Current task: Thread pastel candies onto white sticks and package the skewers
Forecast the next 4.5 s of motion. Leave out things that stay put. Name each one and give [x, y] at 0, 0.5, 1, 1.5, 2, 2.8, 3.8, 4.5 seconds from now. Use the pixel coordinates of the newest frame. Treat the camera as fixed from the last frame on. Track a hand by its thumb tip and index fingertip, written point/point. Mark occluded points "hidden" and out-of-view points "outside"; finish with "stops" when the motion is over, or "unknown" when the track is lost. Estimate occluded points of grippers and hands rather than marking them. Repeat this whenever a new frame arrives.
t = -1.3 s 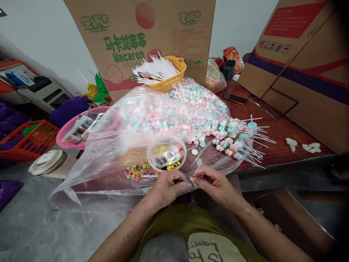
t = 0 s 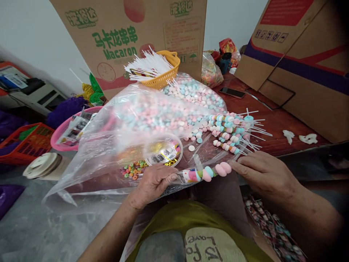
pastel candy skewer: [210, 172] [202, 173] [194, 181] [193, 178] [190, 178] [186, 184] [188, 188] [192, 184]
clear printed wrapper: [184, 177] [187, 178] [185, 182] [188, 180] [177, 179] [180, 186] hidden hidden
left hand: [175, 176]/[180, 175] [197, 196]/[187, 185] [199, 201]/[189, 189] [189, 180]/[186, 177] [184, 204]/[189, 180] [192, 210]/[183, 193] [197, 201]/[190, 189] [194, 197]/[199, 168]
right hand: [242, 168]/[226, 167] [226, 168]/[216, 170] [218, 179]/[210, 177] [218, 177]/[212, 180] unknown

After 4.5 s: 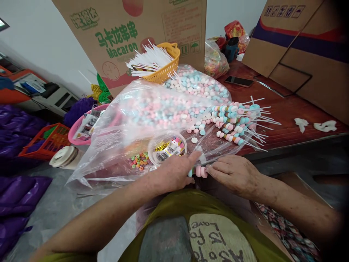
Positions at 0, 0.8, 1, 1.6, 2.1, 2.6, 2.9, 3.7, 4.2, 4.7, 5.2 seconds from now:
pastel candy skewer: [193, 172] [192, 176] [190, 174] [195, 181] [190, 179] [185, 177] [174, 177] [165, 190] [154, 188] [145, 186] [166, 181]
clear printed wrapper: hidden [182, 175] [183, 174] [195, 181] [192, 178] [189, 174] [177, 172] [166, 188] [154, 187] [145, 186] [166, 181]
left hand: [194, 183]/[199, 157] [181, 185]/[177, 178] [185, 181]/[179, 174] [201, 195]/[196, 183] [210, 191]/[209, 166] unknown
right hand: [214, 174]/[210, 175] [223, 177]/[217, 179] [217, 177]/[215, 183] [213, 182]/[210, 186] [205, 175]/[207, 180] [204, 170]/[207, 177] [199, 157]/[195, 154] [183, 161]/[175, 159] [177, 180]/[185, 191] [162, 160]/[164, 155] [173, 165]/[165, 153]

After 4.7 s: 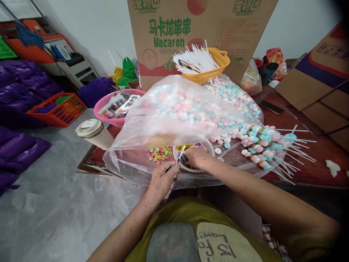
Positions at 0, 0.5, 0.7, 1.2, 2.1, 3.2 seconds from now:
pastel candy skewer: [171, 183] [197, 186] [205, 190] [207, 185] [212, 195] [250, 153]
clear printed wrapper: [171, 183] [197, 186] [205, 190] [207, 185] [212, 195] [250, 154]
gold twist tie: hidden [206, 164] [209, 169] [210, 167] [223, 180] [242, 175]
left hand: [179, 166]/[179, 171] [205, 169]/[204, 172] [212, 174]/[209, 182] [214, 168]/[209, 179] [225, 183]/[219, 179] [239, 147]/[251, 163]
right hand: [184, 161]/[186, 157] [211, 171]/[201, 156] [211, 171]/[205, 151] [218, 171]/[213, 176] [224, 187]/[208, 183] [249, 171]/[247, 181]

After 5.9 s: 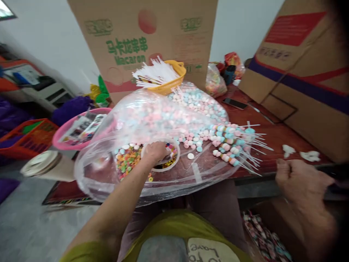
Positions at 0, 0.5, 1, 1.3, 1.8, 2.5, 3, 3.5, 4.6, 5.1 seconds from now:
pastel candy skewer: [226, 158] [226, 158] [226, 158] [226, 158] [226, 158] [230, 155] [214, 179] [212, 180] [192, 191] [180, 193]
clear printed wrapper: hidden hidden [181, 153] [172, 182] [184, 181] [183, 175] [182, 177] [180, 175] [186, 193] [177, 194]
left hand: [168, 152]/[164, 151] [168, 147]/[165, 153] [176, 149]/[174, 157] [172, 178]/[173, 175] [183, 189]/[181, 183] [170, 179]/[176, 177] [170, 177]/[174, 180] [169, 173]/[164, 189] [195, 214]/[184, 203] [202, 210]/[199, 187]
right hand: [280, 161]/[276, 167] [288, 145]/[292, 148] [262, 140]/[246, 146] [177, 171]/[174, 176] [185, 178]/[192, 189] [249, 164]/[244, 164] [248, 186]/[236, 181] [243, 190]/[232, 185] [222, 191]/[219, 197] [200, 191]/[198, 194]

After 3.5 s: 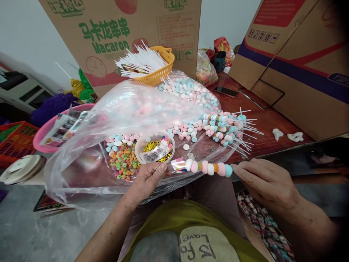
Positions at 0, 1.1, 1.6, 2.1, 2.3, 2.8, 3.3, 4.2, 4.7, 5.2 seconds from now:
pastel candy skewer: [209, 168] [190, 181] [178, 184] [166, 187] [164, 202] [151, 205] [144, 209] [132, 196] [137, 186] [140, 170]
clear printed wrapper: [177, 166] [184, 183] [175, 185] [166, 187] [167, 196] [152, 202] [144, 209] [131, 196] [136, 187] [139, 171]
left hand: [166, 165]/[162, 181] [194, 202]/[183, 193] [201, 197]/[197, 176] [170, 170]/[176, 157] [172, 197]/[175, 200] [165, 179]/[165, 191] [162, 191]/[158, 200] [136, 178]/[138, 179] [140, 168]/[142, 169] [141, 153]/[140, 152]
right hand: [239, 174]/[228, 170] [219, 177]/[216, 183] [198, 179]/[196, 182] [197, 171]/[198, 177] [194, 168]/[195, 173] [169, 177]/[168, 173] [162, 173]/[157, 173] [147, 150]/[150, 150] [160, 145]/[160, 149] [158, 148]/[164, 155]

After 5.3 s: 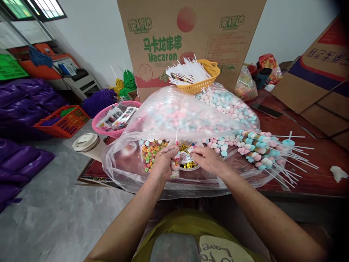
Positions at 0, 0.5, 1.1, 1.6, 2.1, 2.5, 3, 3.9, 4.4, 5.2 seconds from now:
pastel candy skewer: [175, 162] [174, 168] [184, 181] [186, 193] [208, 161] [217, 164] [219, 187] hidden hidden hidden
clear printed wrapper: [175, 162] [174, 168] [184, 181] [186, 193] [208, 161] [217, 164] [219, 187] hidden hidden hidden
gold twist tie: [185, 150] [180, 154] [184, 164] [188, 177] hidden hidden hidden hidden hidden hidden
clear printed wrapper: hidden hidden hidden hidden hidden hidden [191, 155] [191, 155] [187, 149] [195, 141]
left hand: [180, 149]/[177, 149] [178, 152]/[175, 152] [189, 163]/[187, 168] [188, 180]/[192, 174] [190, 162]/[191, 160] [191, 151]/[217, 171] [227, 188]/[227, 198] [216, 175]/[217, 176] [185, 154]/[178, 147] [189, 143]/[189, 143]
right hand: [192, 153]/[196, 162] [187, 155]/[185, 159] [187, 164]/[193, 171] [191, 180]/[188, 184] [209, 167]/[205, 174] [228, 177]/[225, 185] [231, 183]/[234, 192] [245, 199]/[244, 186] [244, 195]/[237, 188] [213, 155]/[215, 139]

